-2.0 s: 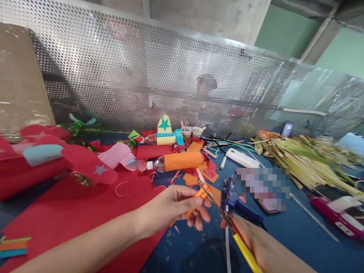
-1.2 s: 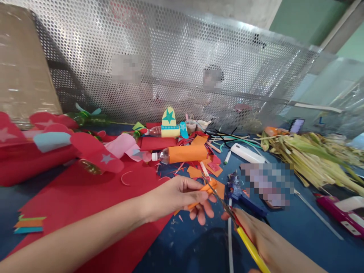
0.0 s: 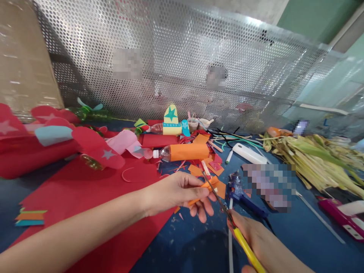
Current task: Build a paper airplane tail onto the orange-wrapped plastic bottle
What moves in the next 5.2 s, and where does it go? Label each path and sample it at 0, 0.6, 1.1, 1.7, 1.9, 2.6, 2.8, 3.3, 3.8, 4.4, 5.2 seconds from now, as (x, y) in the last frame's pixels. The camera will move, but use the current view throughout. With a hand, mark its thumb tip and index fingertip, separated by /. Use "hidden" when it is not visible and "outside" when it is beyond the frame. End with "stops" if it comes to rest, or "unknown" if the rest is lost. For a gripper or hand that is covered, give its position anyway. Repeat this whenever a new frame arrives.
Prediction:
scissors with yellow and red handles: hidden (229, 226) (233, 155) (222, 159) stops
narrow orange paper strip: (202, 191) (197, 192) (199, 183) (195, 189) (199, 190) (200, 182) (200, 185) (202, 187) (203, 185) (202, 182) (206, 184)
left hand: (214, 191)/(216, 205) (211, 191)/(210, 202) (203, 183)/(203, 193) (197, 188)/(195, 195) (198, 190)/(196, 196) (197, 182)/(198, 180) (197, 186)/(199, 184) (198, 190)/(200, 191) (195, 188)/(198, 188) (194, 183)/(197, 180) (197, 188)/(198, 189)

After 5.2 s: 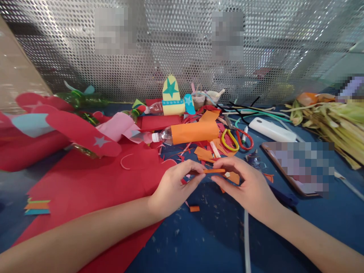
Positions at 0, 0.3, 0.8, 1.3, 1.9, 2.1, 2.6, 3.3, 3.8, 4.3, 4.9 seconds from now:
narrow orange paper strip: (214, 171) (211, 175) (211, 177) (212, 177) (210, 179) (211, 178) (214, 178) (213, 175) hidden hidden hidden
rounded red paper tail piece: (166, 167) (166, 167) (166, 167) (166, 167) (163, 171) (168, 173) (195, 159) (201, 158) (204, 163) (212, 153) (208, 154)
left hand: (202, 175)/(204, 176) (204, 178)/(207, 179) (206, 179)/(209, 179) (159, 165)/(168, 154) (155, 174)/(165, 166) (165, 168)/(168, 166) (191, 153)/(192, 147) (197, 153)/(197, 147) (197, 156)/(198, 151) (208, 172)/(200, 143) (203, 166)/(198, 170)
right hand: (216, 175)/(214, 170) (219, 171)/(219, 173) (211, 181)/(209, 181) (213, 179)/(213, 176) (210, 182)/(210, 178) (212, 180)/(210, 178) (212, 179)/(212, 176) (210, 179)/(210, 175) (213, 180)/(206, 175) (217, 169)/(217, 163) (215, 169)/(221, 170)

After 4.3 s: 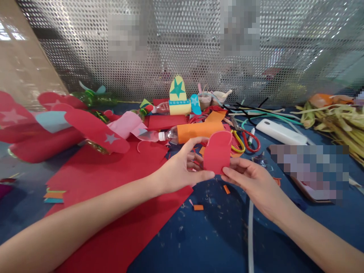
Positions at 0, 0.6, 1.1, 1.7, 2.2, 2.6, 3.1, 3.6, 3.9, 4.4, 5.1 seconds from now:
rounded red paper tail piece: (217, 153) (214, 154) (213, 155) (213, 155) (213, 158) (214, 156) (220, 192) (220, 192) (225, 197) (225, 197) (215, 190)
left hand: (214, 172)/(206, 143) (208, 166)/(203, 169) (211, 165)/(202, 169) (211, 165)/(199, 169) (208, 163)/(203, 163) (213, 169)/(211, 163) (216, 171)/(212, 168) (215, 169)/(208, 164) (216, 172)/(211, 169) (216, 176)/(212, 169) (209, 166)/(208, 166)
right hand: (222, 169)/(222, 163) (220, 168)/(226, 170) (221, 168)/(225, 172) (221, 166)/(224, 168) (219, 173)/(217, 167) (225, 169)/(224, 164) (233, 170)/(232, 169) (230, 167)/(230, 166) (230, 169)/(233, 168) (229, 170)/(234, 169) (225, 163)/(224, 164)

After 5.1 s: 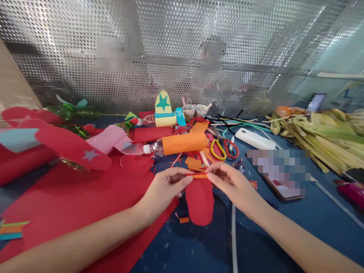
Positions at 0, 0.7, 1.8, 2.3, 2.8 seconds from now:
narrow orange paper strip: (198, 176) (198, 176) (200, 180) (196, 179) (211, 207)
rounded red paper tail piece: (200, 200) (198, 195) (202, 204) (203, 199) (213, 220)
blue hot glue gun: hidden (245, 184) hidden hidden (260, 223)
left hand: (193, 177)/(192, 176) (194, 178)/(192, 175) (190, 180)/(192, 180) (188, 176)/(189, 183) (195, 196)/(199, 202)
right hand: (207, 172)/(206, 174) (253, 194)/(249, 184) unknown

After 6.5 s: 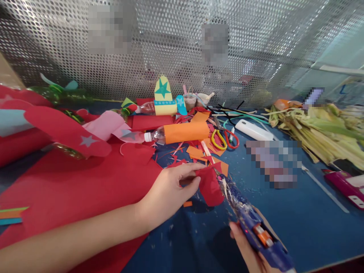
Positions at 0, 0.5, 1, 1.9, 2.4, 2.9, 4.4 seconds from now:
narrow orange paper strip: hidden hidden hidden hidden (220, 146) (202, 168) (204, 166)
rounded red paper tail piece: (210, 185) (210, 185) (210, 185) (198, 163) (200, 179) (206, 187) (205, 186)
blue hot glue gun: hidden hidden (262, 221) (246, 190) stops
left hand: (198, 178)/(206, 168) (196, 179)/(205, 168) (197, 179)/(205, 168) (188, 157)/(186, 153) (190, 167)/(191, 161) (194, 173)/(197, 165) (196, 168)/(199, 168)

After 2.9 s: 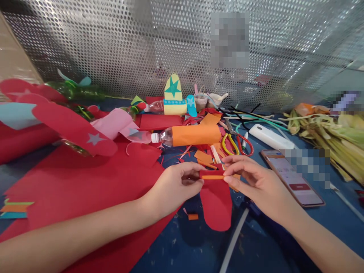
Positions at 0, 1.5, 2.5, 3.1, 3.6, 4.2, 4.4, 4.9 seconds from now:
narrow orange paper strip: (213, 177) (215, 176) (220, 180) hidden hidden (211, 171) stops
rounded red paper tail piece: (216, 201) (216, 201) (222, 200) (221, 195) (220, 202) (212, 193) stops
blue hot glue gun: (263, 211) (263, 211) (263, 211) (263, 211) (263, 211) (263, 211) (265, 209) (322, 235)
left hand: (203, 182)/(207, 174) (206, 178)/(209, 178) (206, 186)/(220, 185) (205, 183)/(215, 181) (205, 183)/(216, 181) (204, 175)/(205, 170) (205, 176)/(205, 167) (205, 176)/(206, 171)
right hand: (226, 176)/(226, 178) (224, 177)/(221, 175) (228, 185)/(229, 181) (227, 180)/(225, 173) (227, 183)/(217, 179) (266, 200)/(272, 186) (258, 218)/(268, 200) (323, 246)/(281, 217)

